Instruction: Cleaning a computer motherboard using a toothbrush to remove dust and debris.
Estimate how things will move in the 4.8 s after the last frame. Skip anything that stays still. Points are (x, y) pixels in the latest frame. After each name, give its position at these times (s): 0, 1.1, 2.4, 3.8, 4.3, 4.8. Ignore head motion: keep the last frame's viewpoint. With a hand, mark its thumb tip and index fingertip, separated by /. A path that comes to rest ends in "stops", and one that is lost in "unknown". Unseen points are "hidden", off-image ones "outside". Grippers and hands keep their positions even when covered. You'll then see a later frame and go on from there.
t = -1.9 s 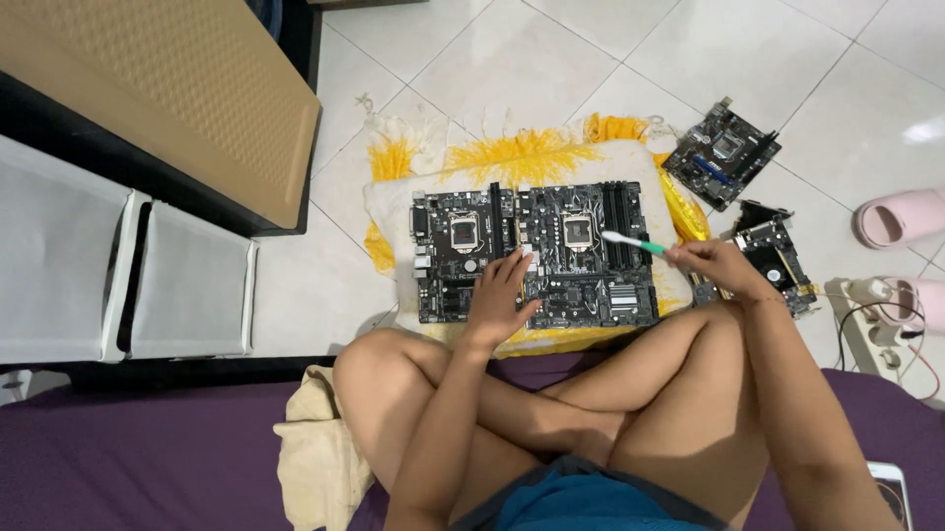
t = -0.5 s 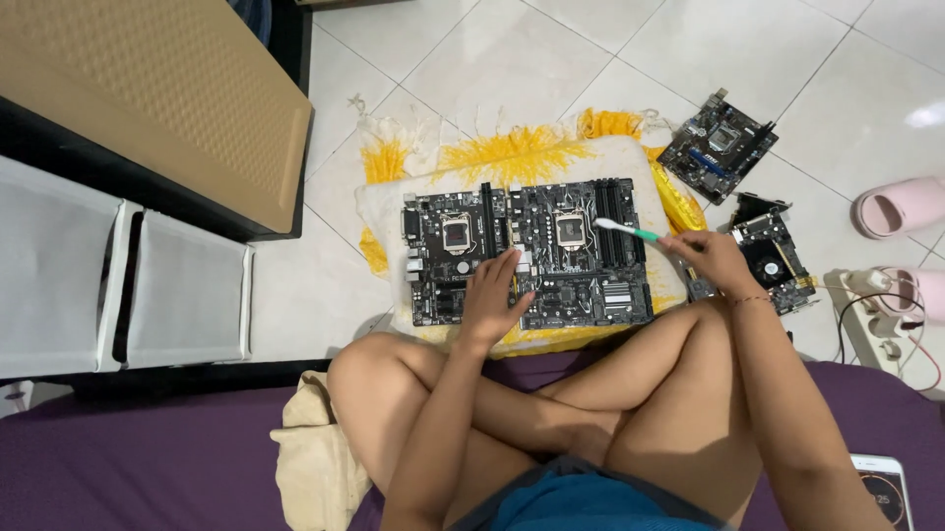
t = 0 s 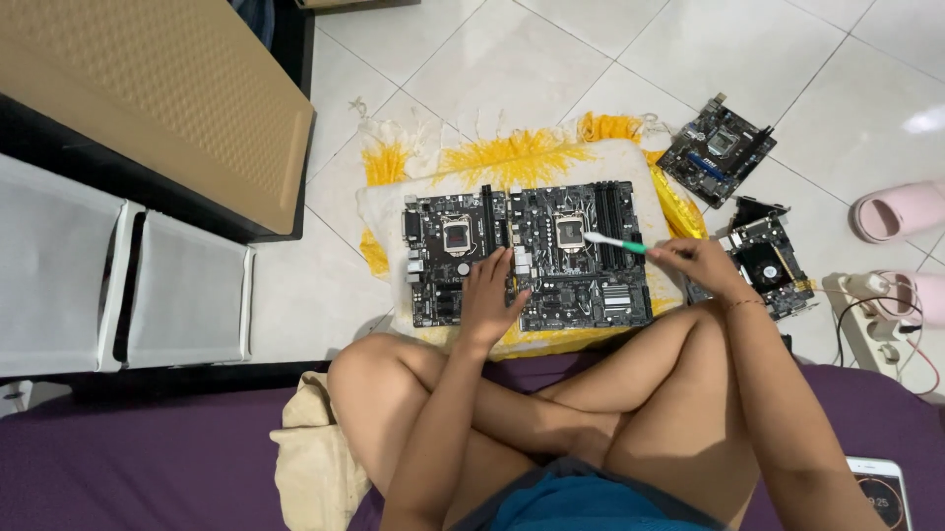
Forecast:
green and white toothbrush: (638, 248) (641, 253) (646, 217) (644, 235) (640, 239) (646, 244)
right hand: (650, 255)/(656, 264) (652, 260)/(657, 268) (654, 224)/(659, 239) (653, 234)/(670, 262) (650, 235)/(667, 264) (657, 246)/(672, 271)

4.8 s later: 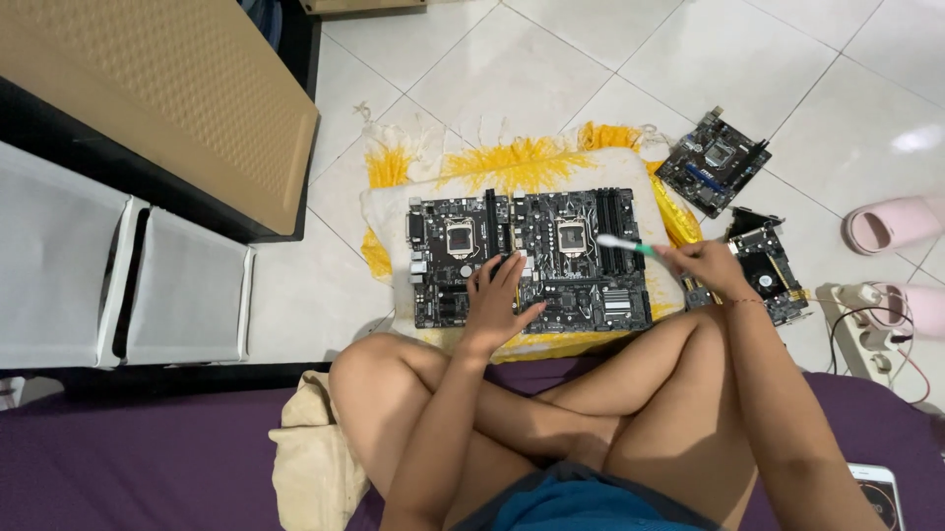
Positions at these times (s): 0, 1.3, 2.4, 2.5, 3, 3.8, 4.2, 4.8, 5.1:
green and white toothbrush: (647, 249) (639, 239) (643, 219) (640, 221) (640, 226) (639, 235) (651, 230) (645, 238) (648, 239)
right hand: (657, 252)/(672, 276) (647, 240)/(662, 269) (651, 217)/(660, 246) (645, 223)/(656, 249) (649, 228)/(657, 254) (649, 240)/(660, 263) (660, 231)/(670, 262) (655, 241)/(669, 266) (661, 240)/(674, 267)

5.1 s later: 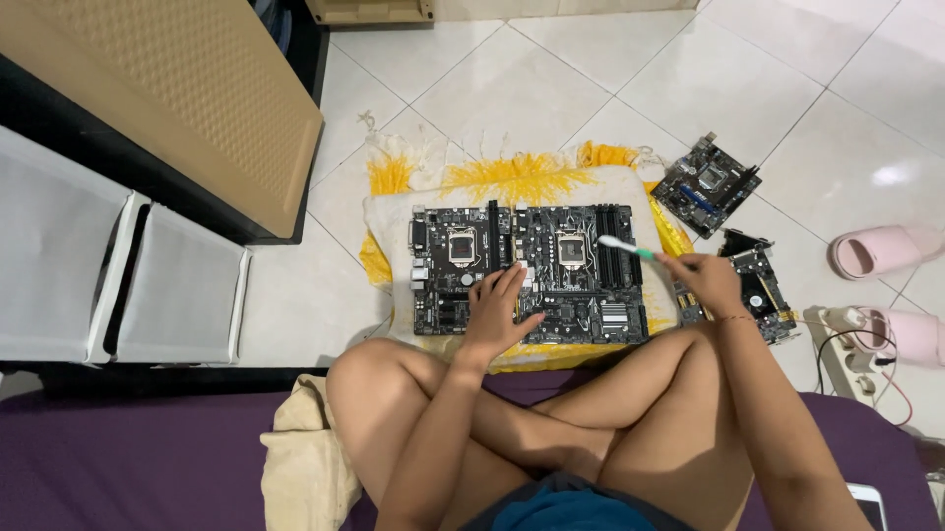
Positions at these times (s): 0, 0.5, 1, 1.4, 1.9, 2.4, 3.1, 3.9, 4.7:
green and white toothbrush: (647, 254) (656, 261) (645, 267) (653, 265) (649, 271) (644, 263) (646, 241) (637, 251) (637, 233)
right hand: (659, 255)/(671, 282) (667, 263)/(681, 287) (660, 268)/(673, 291) (665, 268)/(676, 289) (665, 275)/(673, 291) (659, 267)/(670, 288) (654, 244)/(666, 272) (649, 255)/(661, 279) (644, 235)/(653, 263)

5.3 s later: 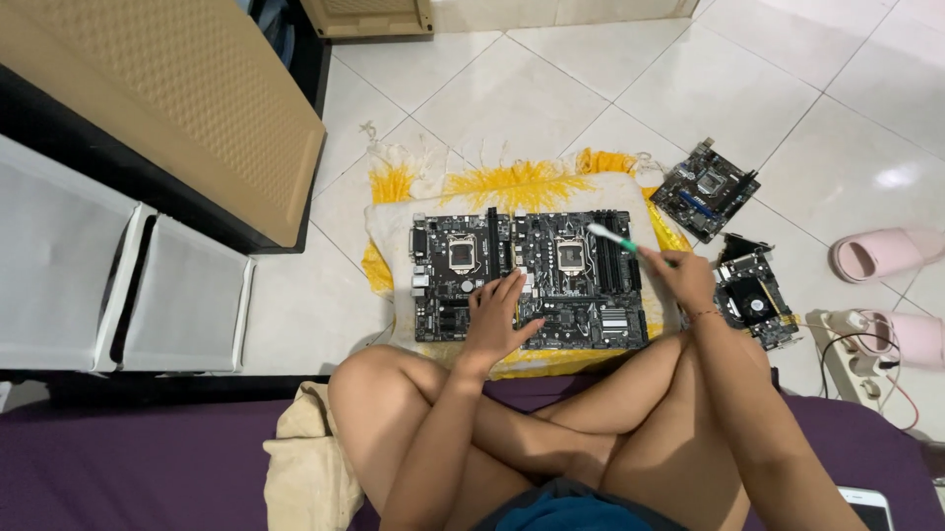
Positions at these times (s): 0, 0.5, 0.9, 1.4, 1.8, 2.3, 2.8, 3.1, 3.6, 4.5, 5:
green and white toothbrush: (631, 246) (629, 259) (642, 261) (641, 286) (643, 276) (642, 282) (644, 264) (645, 259) (639, 261) (646, 241) (638, 243)
left hand: (543, 319)/(524, 278) (543, 320)/(524, 279) (543, 320)/(524, 278) (543, 320)/(524, 278) (543, 320)/(524, 277) (544, 320)/(524, 278) (543, 318)/(524, 278) (541, 311)/(524, 275) (537, 291)/(524, 273) stops
right hand: (639, 249)/(649, 274) (640, 260)/(655, 285) (650, 262)/(666, 289) (653, 287)/(672, 307) (659, 281)/(671, 301) (657, 284)/(671, 304) (658, 267)/(670, 292) (655, 263)/(668, 289) (650, 264)/(664, 289) (654, 245)/(663, 271) (647, 246)/(656, 266)

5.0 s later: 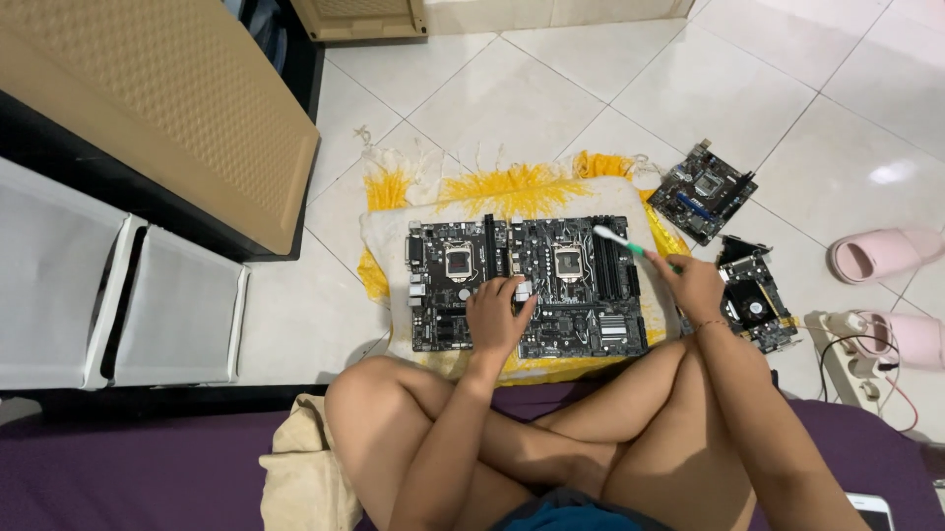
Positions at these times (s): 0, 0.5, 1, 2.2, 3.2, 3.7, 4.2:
green and white toothbrush: (636, 249) (634, 251) (638, 248) (628, 263) (662, 253) (650, 274) (649, 280)
right hand: (645, 252)/(655, 272) (644, 255)/(654, 276) (647, 250)/(656, 276) (638, 267)/(647, 283) (673, 256)/(681, 283) (660, 277)/(673, 298) (660, 283)/(673, 301)

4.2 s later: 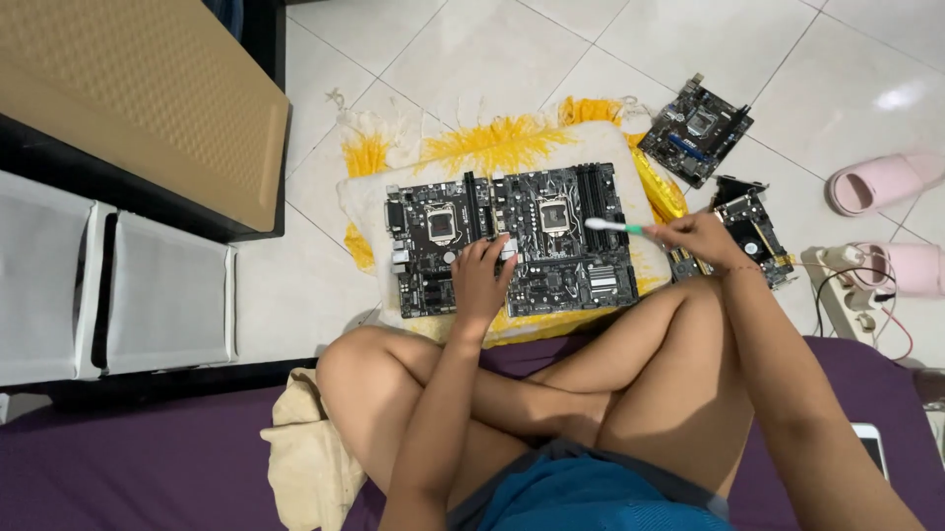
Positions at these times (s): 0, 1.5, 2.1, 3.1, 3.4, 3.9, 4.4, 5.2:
green and white toothbrush: (636, 229) (643, 229) (632, 198) (631, 191) (632, 198) (637, 188) (654, 178) (643, 183)
right hand: (648, 231)/(662, 249) (654, 233)/(666, 253) (642, 202)/(656, 231) (641, 192)/(654, 217) (642, 204)/(661, 202) (672, 187)/(672, 182) (696, 178)/(696, 175) (680, 180)/(680, 180)

